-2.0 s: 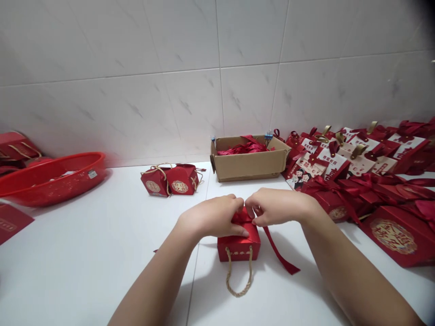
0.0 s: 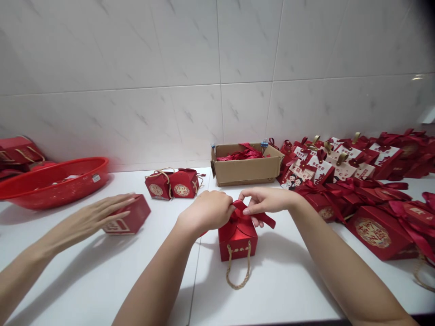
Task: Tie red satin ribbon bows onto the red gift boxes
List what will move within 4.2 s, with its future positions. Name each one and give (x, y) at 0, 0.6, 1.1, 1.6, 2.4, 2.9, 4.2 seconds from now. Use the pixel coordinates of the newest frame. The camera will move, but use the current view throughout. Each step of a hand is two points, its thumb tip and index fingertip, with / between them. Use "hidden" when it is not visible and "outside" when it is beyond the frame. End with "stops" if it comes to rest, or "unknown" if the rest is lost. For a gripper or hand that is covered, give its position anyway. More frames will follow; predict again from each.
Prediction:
left hand: (232, 205)/(224, 219) (224, 223)/(214, 223) (227, 211)/(223, 217) (235, 187)/(235, 188) (238, 216)/(235, 209) (236, 213)/(233, 214) (231, 213)/(233, 216)
right hand: (243, 215)/(241, 211) (239, 212)/(235, 220) (241, 208)/(241, 208) (237, 213)/(237, 223) (239, 212)/(241, 212) (240, 214)/(237, 212) (236, 217)/(234, 223)

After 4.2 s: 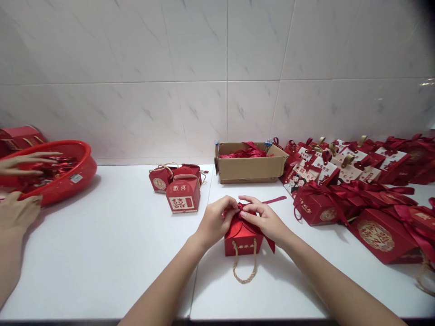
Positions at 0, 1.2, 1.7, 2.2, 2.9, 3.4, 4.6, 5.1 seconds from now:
red satin ribbon: (240, 210) (244, 212) (246, 215) (245, 216) (243, 218) stops
left hand: (235, 208)/(236, 211) (241, 215)/(241, 217) (239, 218)/(239, 221) (237, 217)/(242, 218) (233, 212)/(237, 210) (231, 212)/(238, 208) (237, 214)/(236, 222) (237, 213)/(236, 222)
right hand: (239, 212)/(238, 218) (248, 203)/(244, 215) (253, 218)/(247, 208) (246, 211)/(240, 206) (248, 215)/(240, 216) (249, 219)/(244, 223) (252, 215)/(247, 219) (256, 215)/(245, 222)

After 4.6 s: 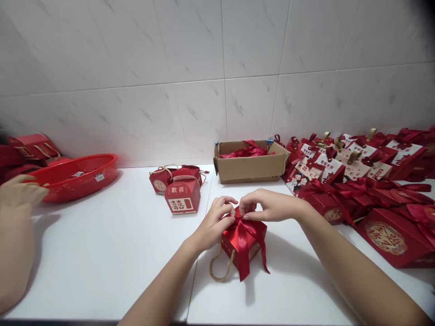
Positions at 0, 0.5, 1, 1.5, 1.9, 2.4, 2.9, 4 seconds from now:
red gift box with gold rope handle: (242, 240) (244, 242) (246, 243) (246, 244) (246, 245) (247, 246) (245, 245) (248, 254)
red satin ribbon: (239, 221) (240, 222) (244, 222) (245, 225) (244, 225) (246, 226) (245, 223) (248, 229)
left hand: (233, 216)/(231, 224) (233, 215)/(232, 225) (244, 216)/(226, 222) (247, 225)/(224, 225) (246, 220)/(221, 223) (246, 223)/(221, 221) (244, 218)/(224, 223) (236, 232)/(242, 223)
right hand: (248, 217)/(244, 221) (252, 218)/(241, 224) (248, 216)/(245, 215) (250, 221)/(249, 220) (249, 220)/(248, 217) (253, 221)/(251, 217) (252, 217)/(252, 212) (255, 216)/(251, 219)

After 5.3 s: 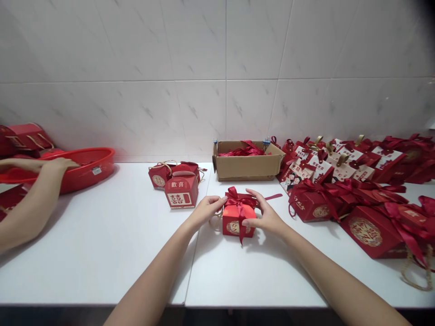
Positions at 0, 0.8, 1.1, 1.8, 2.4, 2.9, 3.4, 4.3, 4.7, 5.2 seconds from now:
red gift box with gold rope handle: (239, 219) (236, 223) (237, 232) (238, 231) (236, 233) (236, 231) (236, 231) (237, 233) (238, 233) (236, 230)
red satin ribbon: (239, 202) (234, 200) (271, 191) (241, 214) (243, 217) (238, 217) (239, 218) (239, 216) (241, 215) (241, 210)
left hand: (227, 197)/(221, 209) (230, 198)/(224, 201) (260, 199)/(273, 179) (234, 209)/(233, 214) (235, 213)/(234, 216) (234, 208)/(232, 212) (236, 213)/(234, 213) (236, 221)/(236, 225) (238, 214)/(240, 223) (226, 194)/(228, 203)
right hand: (243, 221)/(247, 190) (249, 207)/(240, 205) (243, 215)/(238, 205) (247, 218)/(245, 224) (245, 220)/(239, 201) (243, 219)/(238, 212) (241, 218)/(238, 217) (244, 224)/(245, 223) (242, 221)/(248, 222) (252, 208)/(251, 218)

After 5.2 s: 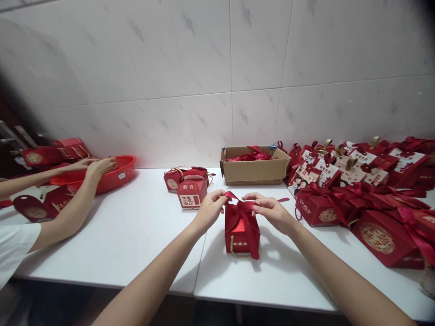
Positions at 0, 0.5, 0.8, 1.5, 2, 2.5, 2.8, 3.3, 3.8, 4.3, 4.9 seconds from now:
red gift box with gold rope handle: (242, 231) (242, 231) (242, 231) (242, 231) (236, 226) (235, 225) (234, 226) (234, 226) (238, 229) (239, 231) (240, 232)
red satin ribbon: (243, 209) (235, 203) (235, 198) (231, 192) (227, 195) (231, 197) (234, 190) (239, 174) (241, 164) (247, 172) (242, 173)
left hand: (229, 195)/(231, 203) (218, 162)/(226, 169) (214, 138)/(225, 148) (225, 150)/(232, 155) (219, 145)/(222, 146) (229, 139)/(227, 139) (242, 140)/(242, 141) (248, 141)/(247, 141) (251, 145)/(247, 143) (238, 187)/(244, 194) (246, 159)/(254, 161)
right hand: (253, 207)/(252, 216) (251, 185)/(247, 186) (255, 161)/(252, 158) (250, 132)/(247, 135) (248, 129)/(247, 132) (250, 129)/(247, 132) (251, 128)/(247, 132) (248, 143)/(240, 135) (238, 150)/(236, 158) (244, 159)/(241, 165) (253, 169)/(240, 176)

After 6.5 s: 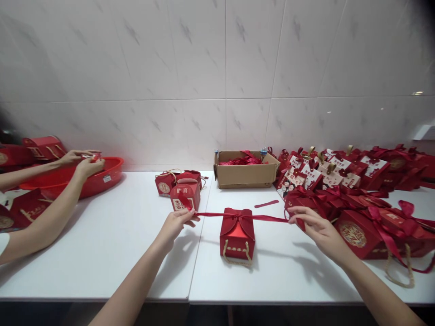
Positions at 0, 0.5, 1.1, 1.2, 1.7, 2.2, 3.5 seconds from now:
left hand: (198, 209)/(199, 217) (195, 218)/(193, 232) (234, 212)/(228, 211) (234, 213)/(228, 213) (237, 221)/(234, 219) (237, 222)/(235, 218) (234, 215)/(221, 216)
right hand: (298, 222)/(292, 225) (301, 226)/(297, 231) (243, 227)/(239, 205) (243, 227)/(239, 208) (243, 231)/(240, 213) (244, 231)/(241, 214) (249, 233)/(260, 244)

